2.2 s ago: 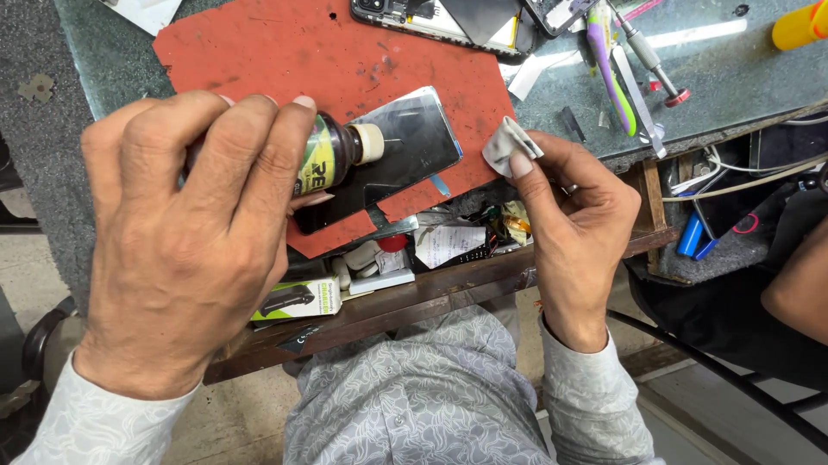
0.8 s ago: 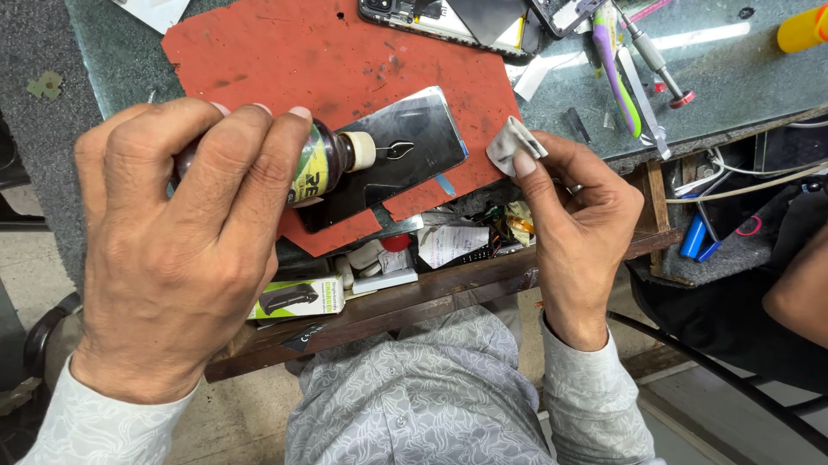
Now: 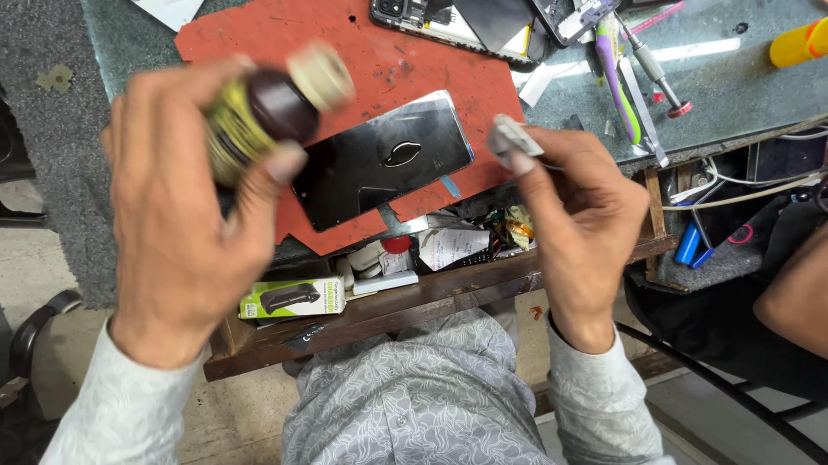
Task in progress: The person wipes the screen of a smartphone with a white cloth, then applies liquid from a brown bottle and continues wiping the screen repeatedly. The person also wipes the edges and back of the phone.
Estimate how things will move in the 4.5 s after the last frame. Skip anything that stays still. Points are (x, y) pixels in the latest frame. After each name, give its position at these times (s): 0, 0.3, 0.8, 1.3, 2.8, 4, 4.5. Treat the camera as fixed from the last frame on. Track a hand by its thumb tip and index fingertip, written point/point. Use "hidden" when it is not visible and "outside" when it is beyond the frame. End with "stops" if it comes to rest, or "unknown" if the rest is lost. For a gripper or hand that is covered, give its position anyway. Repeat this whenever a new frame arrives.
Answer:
brown bottle with needle cap: (263, 116) (227, 14) (263, 21) stops
folded white cloth: (512, 141) (399, 141) (372, 132) (315, 166) (341, 145) (360, 118) (371, 114)
left hand: (305, 156)/(239, 81) (264, 28)/outside (295, 191)/(185, 100) (307, 254)/(233, 134) (304, 245)/(234, 137) (309, 246)/(232, 133) (312, 241)/(233, 133)
right hand: (513, 157)/(514, 135) (427, 167)/(404, 130) (371, 217)/(383, 147) (324, 240)/(328, 167) (343, 202)/(349, 151) (344, 179)/(368, 121) (360, 182)/(383, 119)

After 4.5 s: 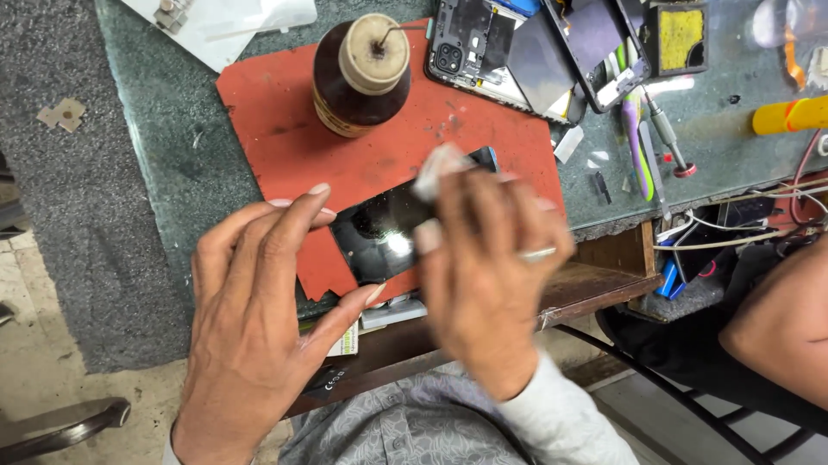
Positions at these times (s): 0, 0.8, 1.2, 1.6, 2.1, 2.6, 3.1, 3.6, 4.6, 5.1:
folded white cloth: (440, 169) (422, 181) (415, 184) (473, 159) (443, 181) (494, 152) (496, 156) (491, 173) (373, 205) (356, 245)
left hand: (371, 294)/(314, 188) (373, 295)/(320, 187) (372, 293)/(324, 185) (376, 291)/(325, 185) (377, 292)/(326, 184) (380, 293)/(326, 184) (379, 294)/(326, 185) (379, 295)/(322, 187) (361, 311)/(321, 191) (300, 310)/(263, 212)
right hand: (423, 235)/(451, 175) (410, 243)/(438, 180) (418, 247)/(436, 190) (442, 215)/(461, 156) (432, 239)/(457, 178) (473, 220)/(496, 163) (480, 209)/(499, 151) (477, 217)/(496, 163) (372, 278)/(391, 204) (362, 321)/(364, 248)

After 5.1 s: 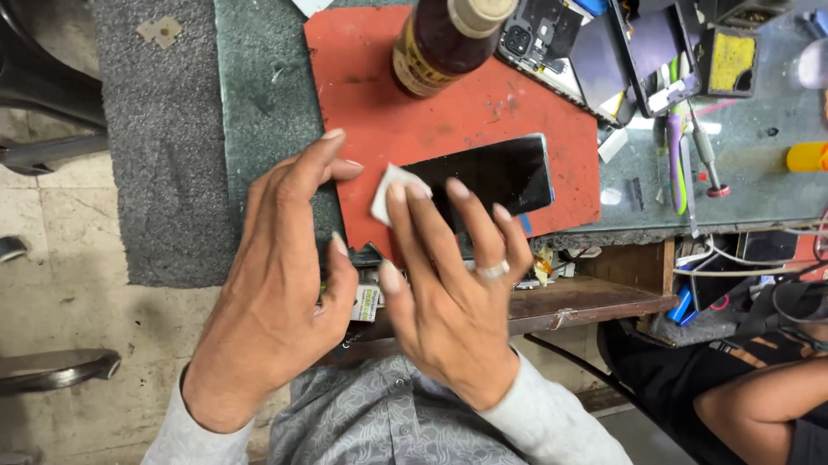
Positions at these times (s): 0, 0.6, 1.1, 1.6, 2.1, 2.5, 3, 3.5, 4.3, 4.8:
folded white cloth: (397, 194) (388, 192) (395, 214) (394, 196) (393, 202) (399, 221) (392, 201) (402, 178) (411, 167) (474, 151)
left hand: (336, 247)/(331, 131) (323, 255)/(322, 135) (324, 252)/(320, 132) (327, 256)/(327, 136) (330, 254)/(327, 136) (331, 255)/(329, 135) (332, 254)/(329, 137) (361, 256)/(350, 143) (376, 254)/(357, 145) (372, 249)/(356, 147)
right hand: (393, 269)/(404, 199) (392, 264)/(395, 198) (382, 268)/(386, 200) (384, 268)/(394, 203) (379, 272)/(389, 197) (383, 279)/(391, 208) (385, 277)/(391, 209) (400, 245)/(410, 173) (428, 224)/(427, 164) (461, 213)/(468, 153)

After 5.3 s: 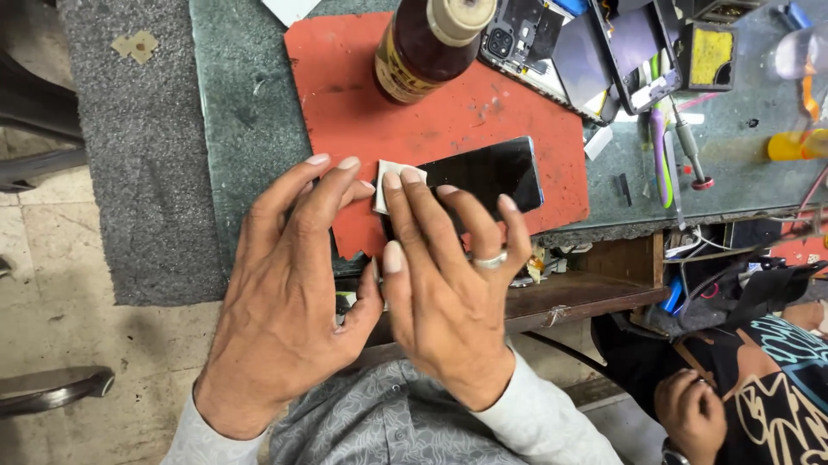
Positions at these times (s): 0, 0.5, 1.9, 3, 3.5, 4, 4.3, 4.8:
folded white cloth: (397, 186) (463, 163) (401, 189) (406, 186) (425, 174) (447, 165) (455, 181) (446, 195)
left hand: (372, 273)/(347, 159) (370, 264)/(348, 159) (370, 272)/(355, 162) (376, 269)/(357, 162) (371, 271)/(360, 162) stops
right hand: (414, 245)/(418, 178) (449, 217)/(456, 152) (408, 252)/(418, 186) (402, 249)/(422, 172) (408, 246)/(443, 168) (422, 239)/(449, 169) (436, 251)/(459, 182) (433, 266)/(459, 192)

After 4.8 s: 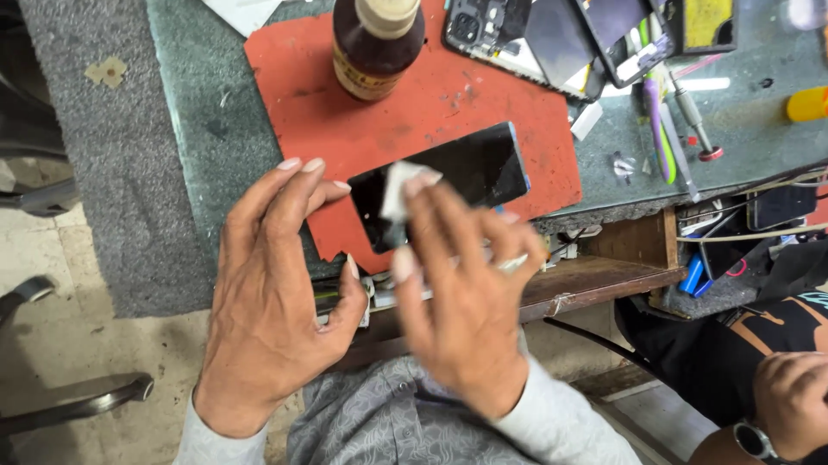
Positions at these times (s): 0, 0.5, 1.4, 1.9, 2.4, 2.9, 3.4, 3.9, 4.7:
folded white cloth: (408, 189) (398, 202) (433, 207) (426, 216) (437, 220) (438, 223) (439, 221) (447, 207) (448, 214)
left hand: (349, 267)/(309, 162) (347, 267)/(314, 162) (353, 263)/(318, 161) (395, 254)/(350, 153) (397, 253)/(353, 157) (401, 254)/(355, 155) stops
right hand: (403, 261)/(421, 184) (394, 267)/(412, 190) (425, 280)/(447, 208) (415, 290)/(443, 215) (420, 283)/(447, 209) (418, 285)/(451, 211) (418, 287)/(451, 209) (422, 282)/(458, 209) (429, 288)/(459, 212)

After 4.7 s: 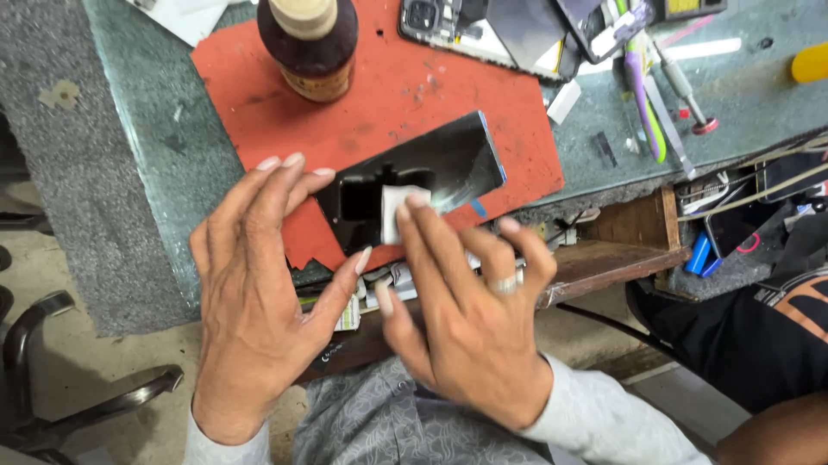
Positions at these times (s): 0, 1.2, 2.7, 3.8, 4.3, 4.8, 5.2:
folded white cloth: (404, 212) (403, 213) (432, 220) (474, 203) (438, 222) (449, 212) (406, 236)
left hand: (361, 257)/(294, 160) (359, 257)/(291, 160) (372, 255)/(306, 153) (387, 254)/(323, 146) (389, 255)/(320, 142) (366, 242)/(306, 143) (343, 232)/(292, 143)
right hand: (389, 290)/(415, 209) (400, 285)/(415, 212) (433, 265)/(453, 196) (447, 265)/(478, 200) (431, 284)/(460, 216) (454, 269)/(463, 218) (417, 269)/(415, 232)

